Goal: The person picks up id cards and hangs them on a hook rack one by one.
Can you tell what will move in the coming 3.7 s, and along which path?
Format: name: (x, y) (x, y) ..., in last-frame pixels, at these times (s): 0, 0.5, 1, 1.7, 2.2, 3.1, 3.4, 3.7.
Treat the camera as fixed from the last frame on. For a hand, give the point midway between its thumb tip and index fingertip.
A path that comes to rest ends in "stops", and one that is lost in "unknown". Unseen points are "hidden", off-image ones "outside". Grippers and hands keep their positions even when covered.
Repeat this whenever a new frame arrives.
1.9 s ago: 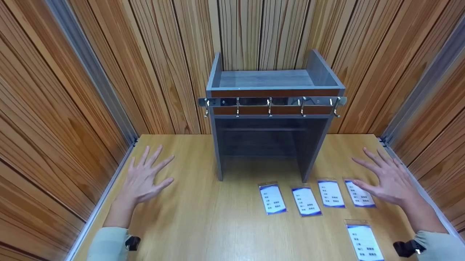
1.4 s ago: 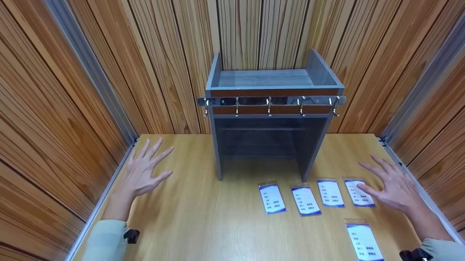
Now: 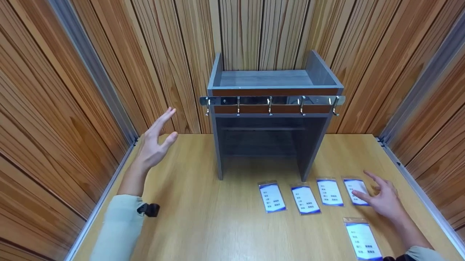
left hand: (179, 122) (184, 116) (192, 109) (199, 100) (206, 96) (216, 93) stops

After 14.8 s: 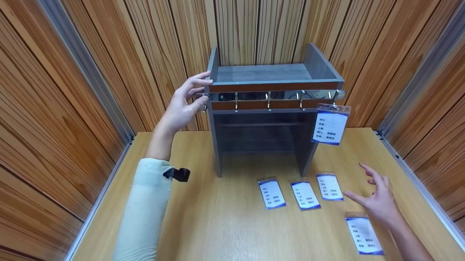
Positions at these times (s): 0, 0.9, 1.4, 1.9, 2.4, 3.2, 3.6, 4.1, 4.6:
white and blue ID card in clear holder: (363, 234) (363, 234) (363, 234) (361, 227) (358, 226) (356, 225) (354, 222) (354, 218) (351, 212)
right hand: (356, 178) (353, 205) (352, 212) (349, 212) (349, 211) (348, 211) (344, 211) (346, 211) (343, 207)

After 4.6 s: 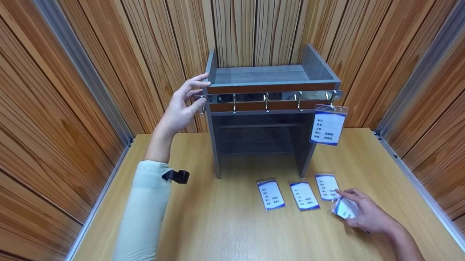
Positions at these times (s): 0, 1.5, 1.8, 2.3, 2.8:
white and blue ID card in clear holder: (349, 212) (317, 193) (312, 189) (306, 180) (300, 173)
right hand: (342, 207) (313, 189) (308, 185) (304, 176) (299, 168)

